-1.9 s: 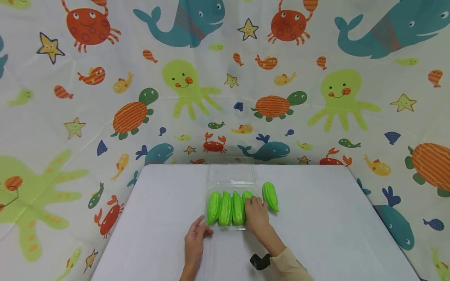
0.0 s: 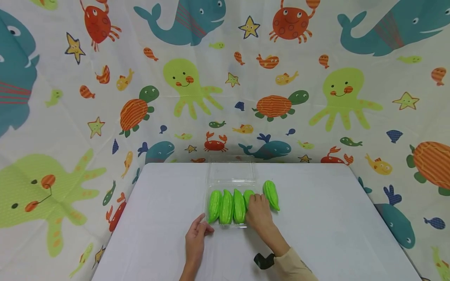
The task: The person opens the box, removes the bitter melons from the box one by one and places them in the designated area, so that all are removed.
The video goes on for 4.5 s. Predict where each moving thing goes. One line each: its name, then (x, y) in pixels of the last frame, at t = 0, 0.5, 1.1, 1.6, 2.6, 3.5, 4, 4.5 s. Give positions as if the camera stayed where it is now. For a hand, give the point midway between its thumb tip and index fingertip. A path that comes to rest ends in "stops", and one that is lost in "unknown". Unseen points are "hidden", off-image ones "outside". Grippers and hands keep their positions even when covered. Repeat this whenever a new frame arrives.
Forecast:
green bitter melon: (250, 201) (252, 198) (255, 192) (260, 188) (280, 185) (289, 188) (289, 190) (287, 194)
right hand: (250, 208) (251, 204) (254, 197) (259, 194) (279, 190) (288, 193) (288, 196) (286, 199)

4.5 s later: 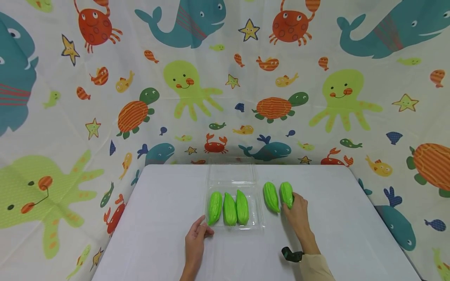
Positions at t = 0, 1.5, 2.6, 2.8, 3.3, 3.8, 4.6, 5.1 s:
right hand: (286, 200) (287, 198) (276, 192) (273, 193) (263, 197) (258, 200) (249, 204) (245, 206)

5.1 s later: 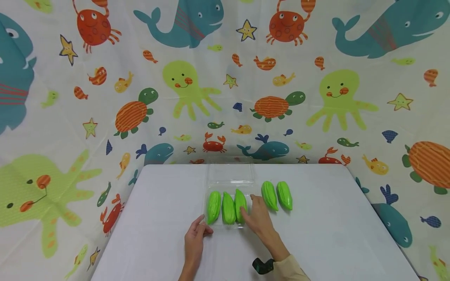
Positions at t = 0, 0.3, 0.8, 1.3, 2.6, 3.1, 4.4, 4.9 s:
green bitter melon: (240, 206) (240, 206) (240, 204) (240, 204) (239, 202) (240, 199) (252, 191) (259, 188)
right hand: (243, 203) (241, 204) (239, 207) (237, 209) (237, 210) (239, 206) (250, 198) (258, 194)

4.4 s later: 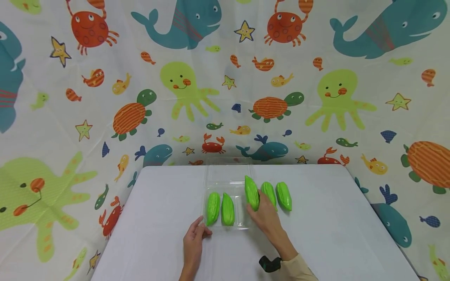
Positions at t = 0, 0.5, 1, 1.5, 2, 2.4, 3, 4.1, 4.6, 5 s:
green bitter melon: (252, 193) (259, 189) (267, 188) (277, 187) (288, 186) (294, 186) (299, 188) (299, 191) stops
right hand: (250, 199) (257, 196) (266, 195) (276, 194) (288, 193) (294, 193) (298, 194) (300, 198) stops

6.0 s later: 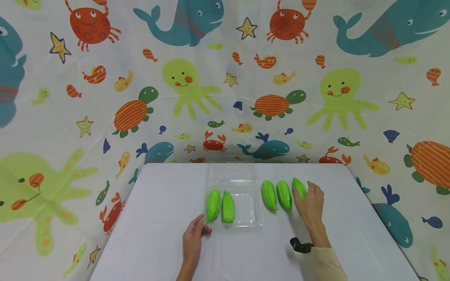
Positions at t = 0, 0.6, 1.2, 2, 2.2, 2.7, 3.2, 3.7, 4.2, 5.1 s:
right hand: (299, 187) (292, 183) (279, 183) (264, 187) (259, 189) (250, 194) (243, 198) (238, 199) (233, 201) (224, 206)

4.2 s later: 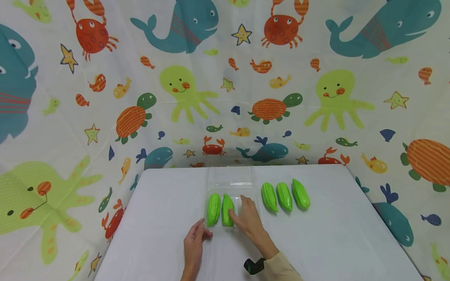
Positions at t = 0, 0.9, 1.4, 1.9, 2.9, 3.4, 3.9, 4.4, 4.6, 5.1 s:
green bitter melon: (228, 211) (227, 208) (227, 208) (228, 208) (229, 206) (231, 203) (235, 197) (245, 190) (249, 188) (262, 182)
right hand: (232, 204) (223, 209) (223, 212) (224, 212) (226, 210) (228, 206) (232, 201) (243, 194) (247, 191) (260, 186)

